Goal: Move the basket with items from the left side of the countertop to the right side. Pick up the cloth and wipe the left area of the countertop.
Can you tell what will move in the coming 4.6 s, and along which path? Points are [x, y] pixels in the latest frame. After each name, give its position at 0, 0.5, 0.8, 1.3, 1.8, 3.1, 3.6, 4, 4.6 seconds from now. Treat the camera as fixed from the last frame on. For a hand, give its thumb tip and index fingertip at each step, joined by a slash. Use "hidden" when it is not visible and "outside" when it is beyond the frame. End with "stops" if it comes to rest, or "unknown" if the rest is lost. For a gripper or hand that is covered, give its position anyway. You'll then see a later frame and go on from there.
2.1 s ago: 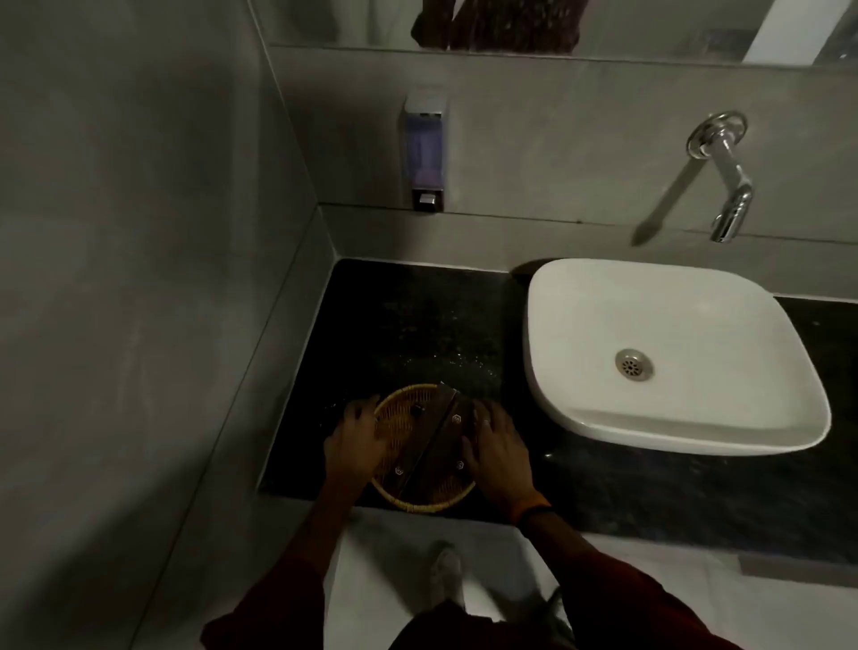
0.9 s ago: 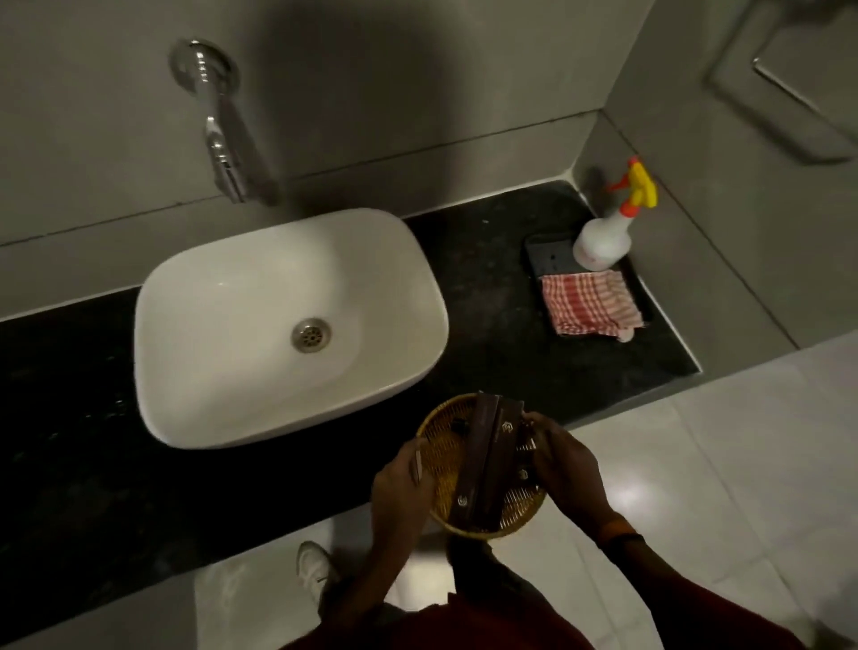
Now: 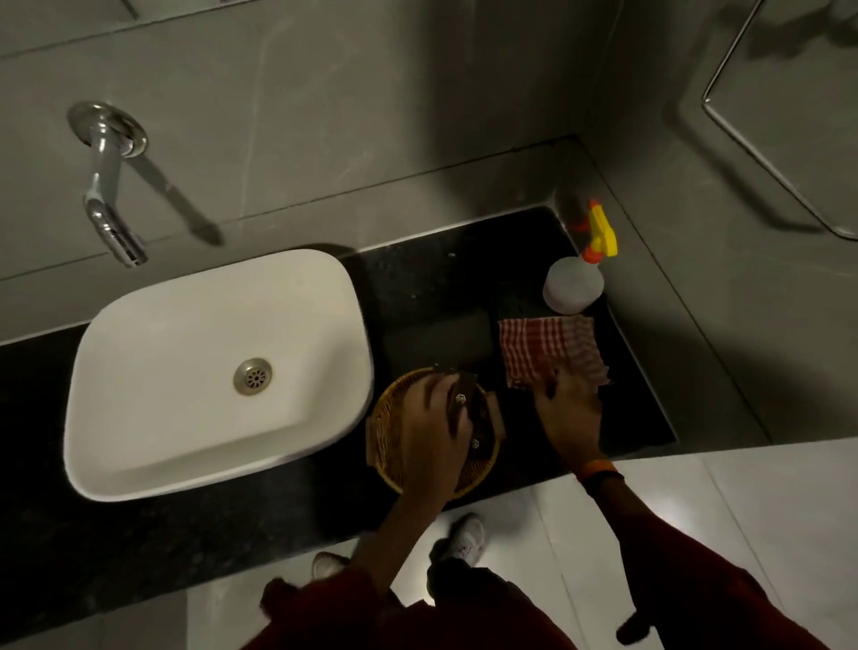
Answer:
red and white checked cloth: [551, 351] [551, 347] [547, 333] [302, 367] outside [44, 461] outside [3, 491] outside
left hand: [463, 408]/[452, 378] [542, 358]/[538, 332] [545, 335]/[543, 332] [278, 397]/[281, 389] outside [45, 560]/[30, 521] outside outside outside
right hand: [537, 379]/[547, 369] [546, 356]/[564, 330] [545, 343]/[550, 332] [313, 393]/[310, 387] outside outside [62, 515]/[93, 468] [65, 519]/[90, 469] [61, 524]/[88, 472]

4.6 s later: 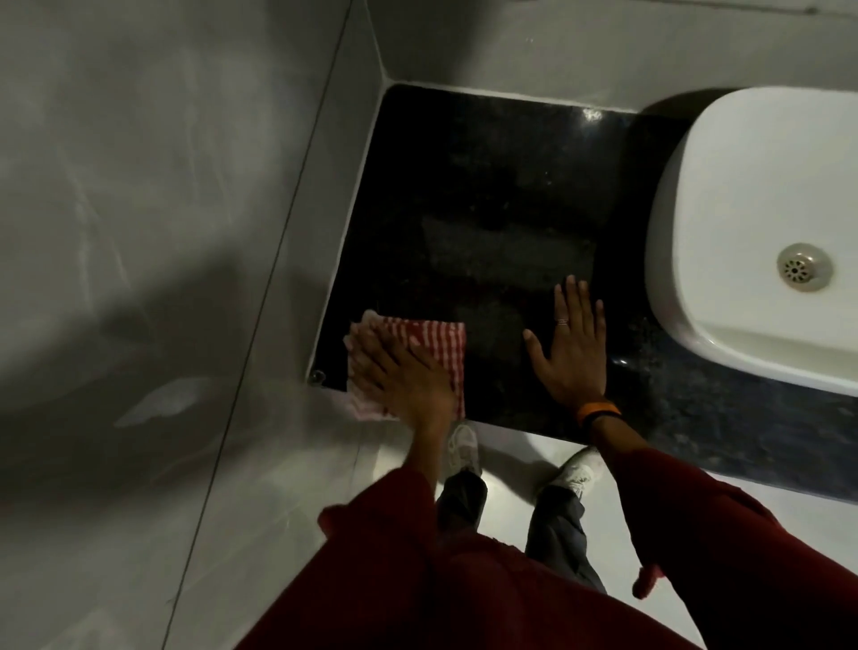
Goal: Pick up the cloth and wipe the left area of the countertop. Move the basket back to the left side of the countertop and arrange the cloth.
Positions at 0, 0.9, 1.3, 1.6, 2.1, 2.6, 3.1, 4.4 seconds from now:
round wicker basket with brown items: outside outside outside outside outside outside outside [530, 375]
red and white checked cloth: [408, 367] [466, 400] [522, 417] [510, 301] [517, 242] stops
left hand: [411, 343]/[377, 329] [425, 348]/[438, 347] [519, 394]/[523, 375] [483, 275]/[487, 274] [515, 248]/[500, 206] outside outside [472, 381]/[480, 328]
right hand: [531, 331]/[564, 289] [466, 447]/[451, 427] [529, 377]/[516, 368] [541, 297]/[544, 275] [578, 268]/[586, 230] outside outside [623, 376]/[613, 367]

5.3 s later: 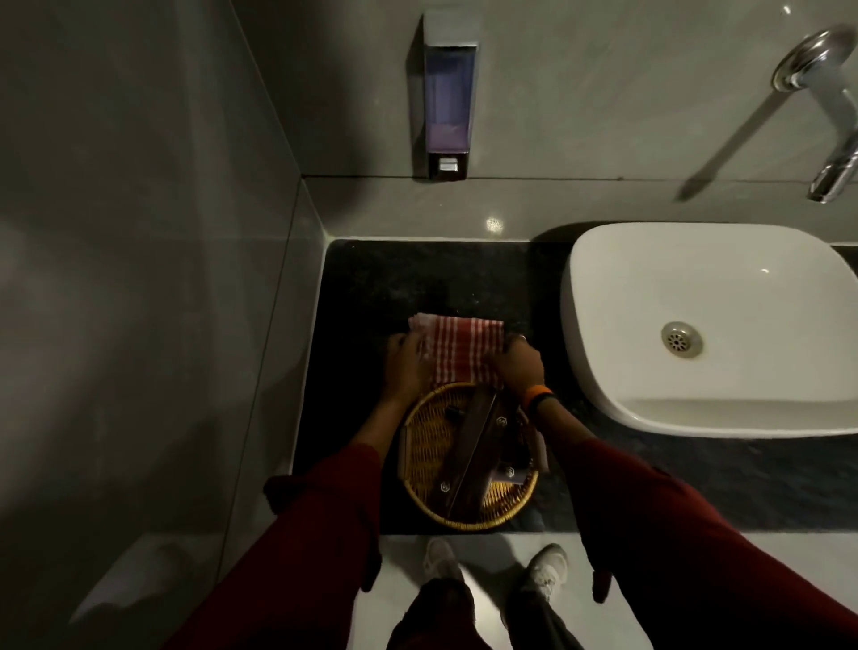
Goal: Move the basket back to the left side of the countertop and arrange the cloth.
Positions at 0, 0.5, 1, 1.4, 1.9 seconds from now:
red and white checked cloth: [457, 350] [486, 302] [803, 339] outside outside
left hand: [427, 351]/[426, 332] [455, 303]/[455, 277] [766, 342]/[778, 299] outside outside
right hand: [488, 351]/[501, 350] [525, 296]/[527, 290] outside outside outside

